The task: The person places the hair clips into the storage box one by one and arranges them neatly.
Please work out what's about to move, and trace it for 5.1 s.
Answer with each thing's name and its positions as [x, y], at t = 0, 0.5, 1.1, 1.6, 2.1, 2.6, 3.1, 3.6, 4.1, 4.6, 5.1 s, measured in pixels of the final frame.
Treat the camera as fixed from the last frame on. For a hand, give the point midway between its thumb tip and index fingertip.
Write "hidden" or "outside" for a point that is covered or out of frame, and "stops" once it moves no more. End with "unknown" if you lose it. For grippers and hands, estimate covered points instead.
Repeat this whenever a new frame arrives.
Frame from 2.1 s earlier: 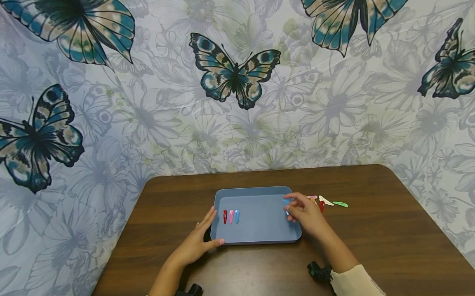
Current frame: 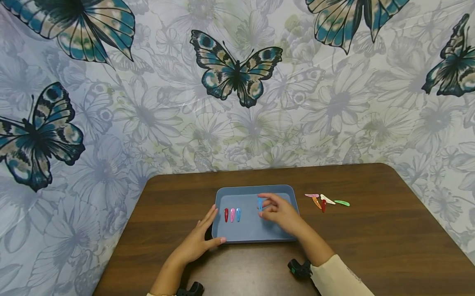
blue hair clip: [260, 204] [256, 205] [253, 206] [250, 208] [247, 209] [246, 211] stops
right hand: [252, 204] [248, 204] [245, 206] [242, 207] [240, 208] [238, 210] stops

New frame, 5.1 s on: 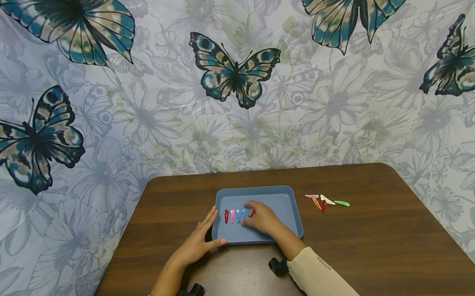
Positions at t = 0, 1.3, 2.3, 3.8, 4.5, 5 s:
right hand: [237, 214] [242, 201] [263, 192] [300, 183] [316, 188] [319, 197]

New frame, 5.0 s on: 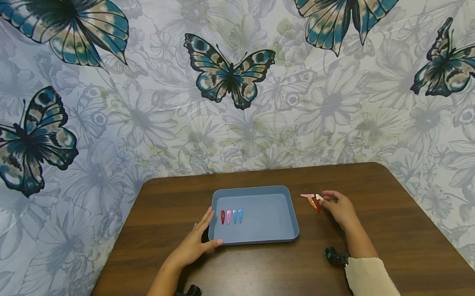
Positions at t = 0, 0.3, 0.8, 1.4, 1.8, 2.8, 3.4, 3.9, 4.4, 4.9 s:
red hair clip: [318, 206] [318, 206] [319, 206] [320, 204] [320, 204] [322, 199] [317, 194] [308, 194] [302, 196] [296, 197]
right hand: [314, 197] [314, 201] [313, 203] [314, 204] [314, 205] [315, 196] [310, 192] [302, 193] [295, 194] [288, 196]

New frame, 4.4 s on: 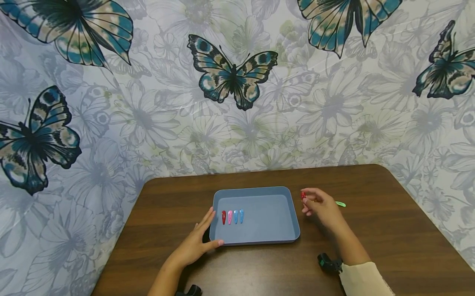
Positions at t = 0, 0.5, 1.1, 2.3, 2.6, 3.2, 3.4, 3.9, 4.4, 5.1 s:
red hair clip: [304, 197] [297, 199] [291, 201] [279, 203] [273, 205] [266, 207] [263, 208] [258, 208] [254, 210] [250, 213]
right hand: [297, 195] [290, 197] [284, 201] [274, 204] [267, 206] [259, 208] [257, 208] [251, 209] [247, 210] [243, 213]

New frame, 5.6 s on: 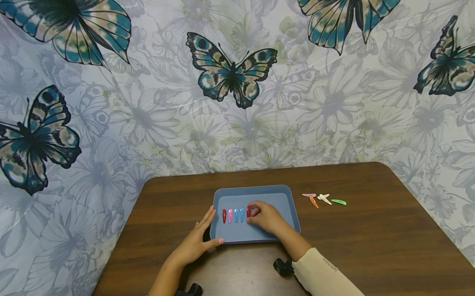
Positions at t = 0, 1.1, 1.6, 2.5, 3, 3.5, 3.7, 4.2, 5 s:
right hand: [241, 213] [241, 214] [241, 213] [245, 207] [247, 200] [252, 196] [255, 195] [264, 192] [279, 190]

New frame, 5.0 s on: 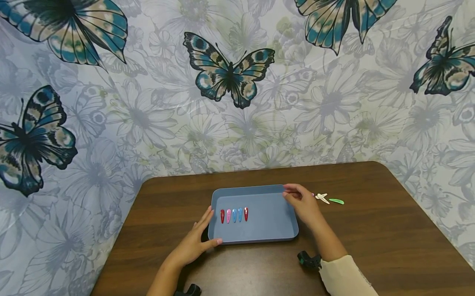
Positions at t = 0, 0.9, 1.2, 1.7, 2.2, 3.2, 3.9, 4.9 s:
right hand: [277, 190] [300, 191] [303, 191] [303, 197] [302, 199] [303, 203] [304, 202] [298, 194]

